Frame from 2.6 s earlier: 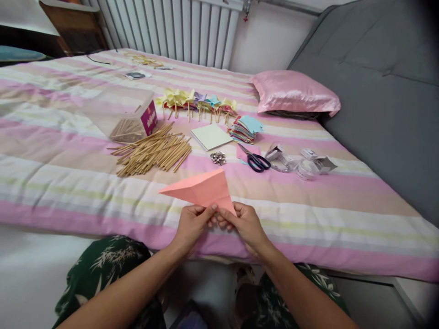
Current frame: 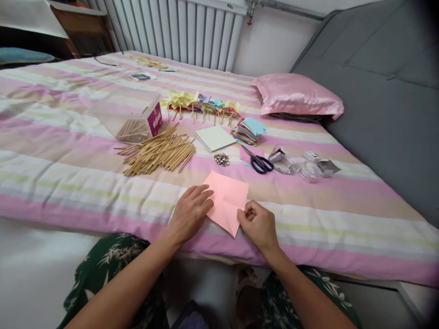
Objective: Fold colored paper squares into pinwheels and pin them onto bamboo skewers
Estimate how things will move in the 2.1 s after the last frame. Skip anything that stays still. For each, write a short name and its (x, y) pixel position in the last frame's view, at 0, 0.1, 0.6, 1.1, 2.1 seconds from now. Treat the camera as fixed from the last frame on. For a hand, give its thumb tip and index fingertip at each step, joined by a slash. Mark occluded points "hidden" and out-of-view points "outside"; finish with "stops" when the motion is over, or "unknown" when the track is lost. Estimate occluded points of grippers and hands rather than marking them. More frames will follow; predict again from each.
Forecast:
pink paper square: (226, 202) (226, 200) (226, 206) (229, 211) (224, 199)
left hand: (209, 203)/(214, 207) (211, 204)/(215, 203) (206, 208)/(220, 200) (210, 215)/(222, 204) (210, 199)/(201, 206)
right hand: (239, 211)/(246, 217) (241, 208)/(249, 198) (249, 220)/(233, 212) (243, 219)/(231, 217) (239, 195)/(241, 203)

